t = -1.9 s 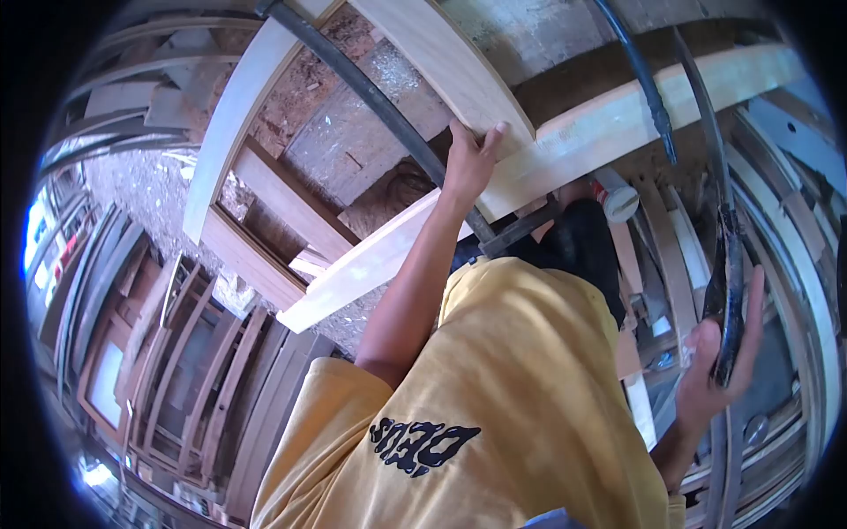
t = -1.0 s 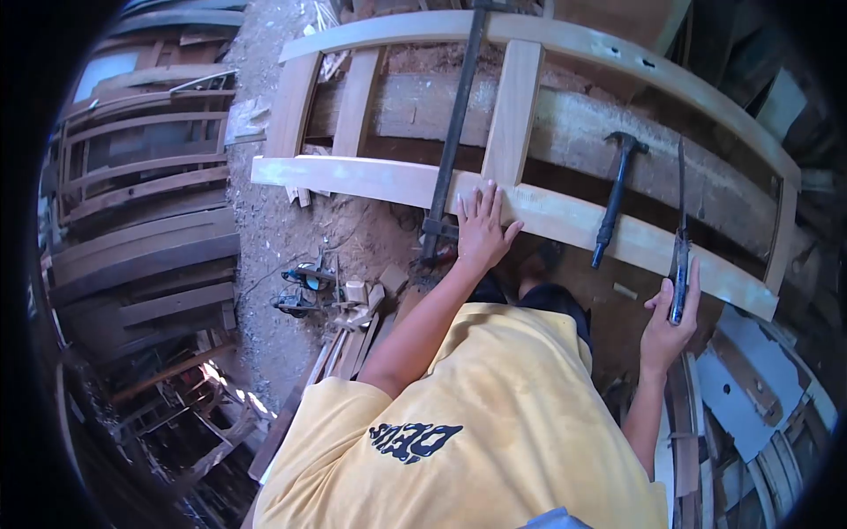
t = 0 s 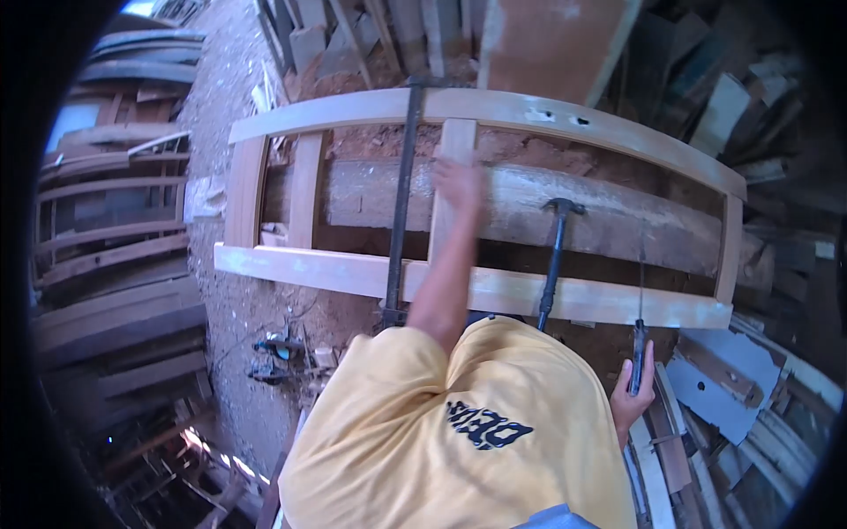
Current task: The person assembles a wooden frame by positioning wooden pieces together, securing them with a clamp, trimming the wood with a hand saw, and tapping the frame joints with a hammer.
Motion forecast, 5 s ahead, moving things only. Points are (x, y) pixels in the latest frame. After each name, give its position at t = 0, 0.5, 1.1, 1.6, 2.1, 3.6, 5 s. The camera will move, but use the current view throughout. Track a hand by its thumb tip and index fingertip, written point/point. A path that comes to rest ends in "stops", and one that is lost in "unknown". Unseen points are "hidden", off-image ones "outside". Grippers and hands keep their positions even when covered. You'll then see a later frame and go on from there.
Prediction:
hand saw with black handle: (641, 321) (639, 279) (654, 243) stops
claw hammer with dark handle: (555, 261) (555, 261) (555, 261) (561, 244) (450, 170) (437, 186) (564, 209)
left hand: (455, 155)/(430, 155) (444, 167)/(428, 160) (442, 280)/(428, 264) (406, 204)/(380, 197) (409, 206)/(387, 198) (383, 211)/(383, 206) (472, 187)/(441, 169)
right hand: (629, 361)/(650, 342) (626, 317)/(638, 296) (623, 279)/(635, 264) (553, 235)/(557, 231) (441, 158)/(438, 162) (426, 167)/(433, 169) (625, 294)/(645, 264)

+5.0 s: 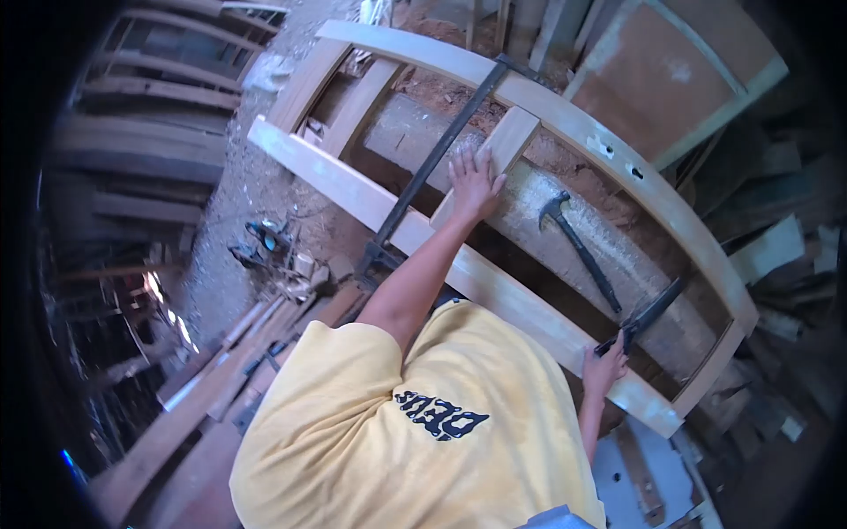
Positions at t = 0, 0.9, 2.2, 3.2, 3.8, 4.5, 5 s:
hand saw with black handle: (642, 320) (790, 240) (524, 59) (533, 59) (532, 54) (542, 49) (537, 47)
left hand: (505, 175)/(486, 146) (506, 151)/(488, 128) (491, 161)/(474, 158) (489, 156)/(472, 157) (490, 155)/(472, 163) stops
right hand: (592, 348)/(625, 332) (774, 284)/(790, 246) (519, 71)/(522, 62) (523, 83)/(531, 71) stops

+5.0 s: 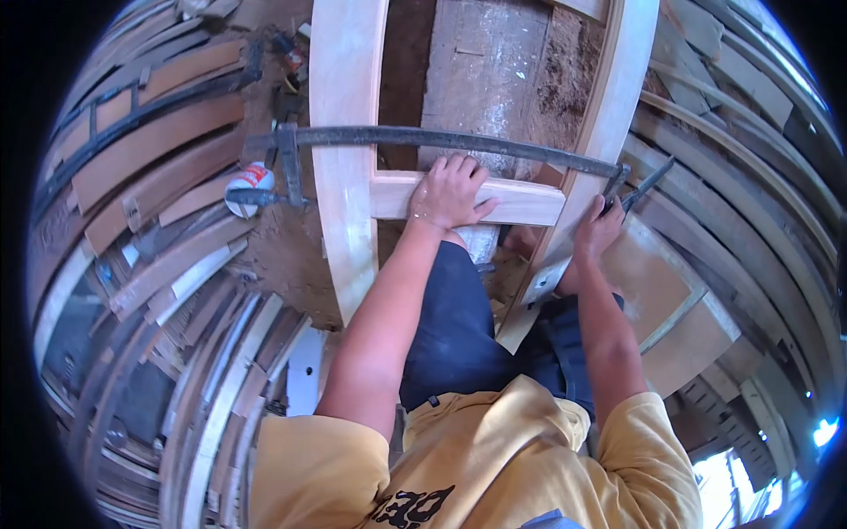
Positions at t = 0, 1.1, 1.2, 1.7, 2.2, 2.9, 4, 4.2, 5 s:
hand saw with black handle: (641, 190) (660, 286) (654, 299) (627, 292) (605, 268) (595, 251) (565, 205) (569, 203) (607, 265)
left hand: (498, 200)/(476, 178) (553, 212)/(528, 170) (562, 217)/(532, 175) (550, 221)/(526, 174) (550, 222)/(529, 177) (548, 213)/(529, 174) (539, 194)/(531, 176) (540, 201)/(531, 172) (537, 211)/(502, 165)
right hand: (599, 195)/(616, 196) (654, 329)/(666, 308) (654, 345)/(665, 322) (639, 324)/(647, 298) (619, 291)/(624, 266) (607, 266)/(610, 243) (582, 216)/(582, 199) (588, 219)/(586, 201) (629, 287)/(631, 264)

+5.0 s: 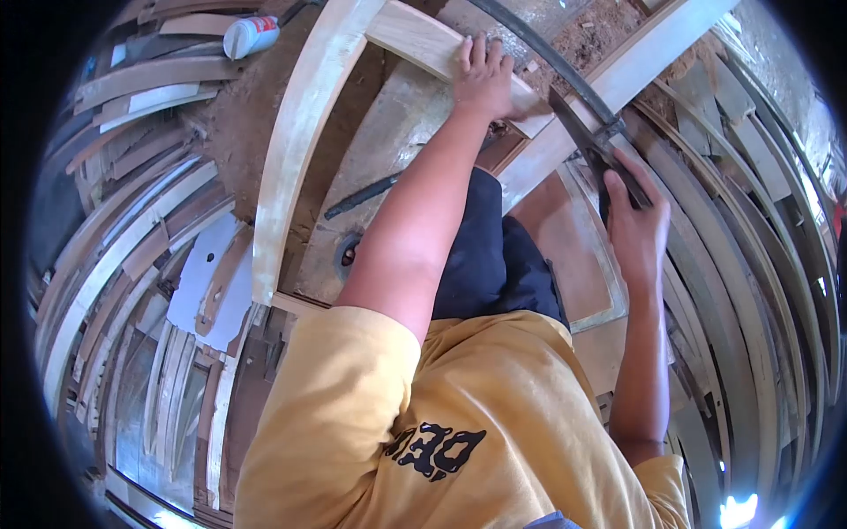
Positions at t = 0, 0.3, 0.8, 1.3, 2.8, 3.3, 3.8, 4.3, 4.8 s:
hand saw with black handle: (590, 145) (578, 123) (557, 105) (554, 105) (583, 152) (565, 184) (607, 218) (593, 175) (581, 160)
right hand: (612, 173)/(616, 160) (604, 121)/(605, 114) (576, 111)/(579, 103) (569, 121)/(571, 108) (608, 173)/(607, 156) (568, 240)/(581, 212) (628, 263)/(633, 240) (610, 210)/(614, 189) (598, 201)/(601, 179)

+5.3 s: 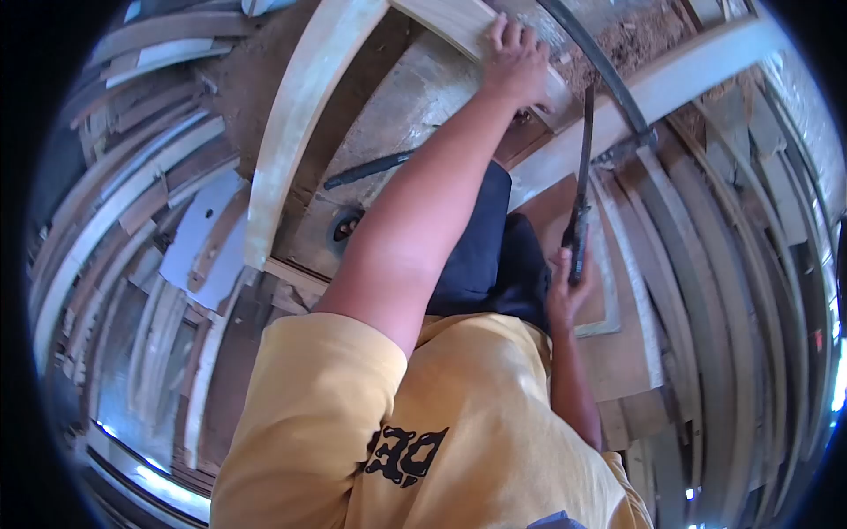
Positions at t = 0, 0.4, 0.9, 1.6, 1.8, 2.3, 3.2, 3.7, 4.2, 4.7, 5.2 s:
hand saw with black handle: (582, 192) (616, 301) (593, 281) (612, 203) (616, 203) (592, 99) (589, 103) (591, 115) (625, 172) (593, 121) (591, 119)
left hand: (546, 102)/(538, 46) (573, 121)/(576, 78) (576, 130)/(564, 103) (543, 45)/(533, 40) (541, 45)/(532, 41) (545, 44)/(535, 34) (547, 49)/(536, 32) (548, 51)/(537, 37) (544, 44)/(537, 32) stops
right hand: (569, 256)/(589, 234) (602, 351)/(616, 333) (580, 329)/(598, 311) (613, 251)/(623, 235) (621, 246)/(633, 228) (598, 114)/(603, 102) (607, 128)/(610, 118) (600, 149)/(604, 131) (649, 212)/(650, 194) (599, 148)/(605, 129) (597, 149)/(600, 135)

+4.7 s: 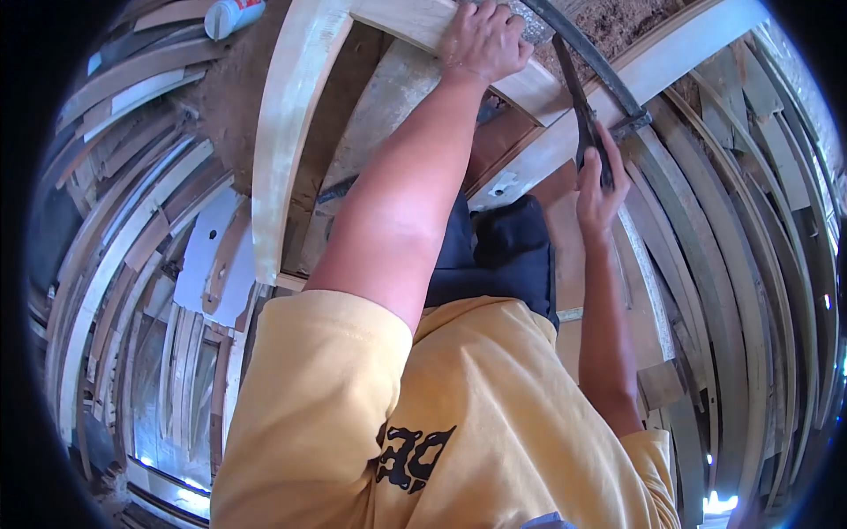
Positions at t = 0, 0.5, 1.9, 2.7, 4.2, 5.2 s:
hand saw with black handle: (584, 116) (581, 114) (578, 90) (581, 87) (590, 53) (598, 125)
left hand: (521, 37)/(510, 23) (523, 37)/(512, 26) (517, 39)/(511, 20) (515, 36)/(507, 20) (515, 37)/(506, 3) (413, 113)/(400, 107)
right hand: (592, 145)/(596, 123) (590, 146)/(591, 129) (595, 98)/(604, 91) (593, 83)/(608, 77) (591, 38)/(609, 44) (600, 152)/(621, 128)

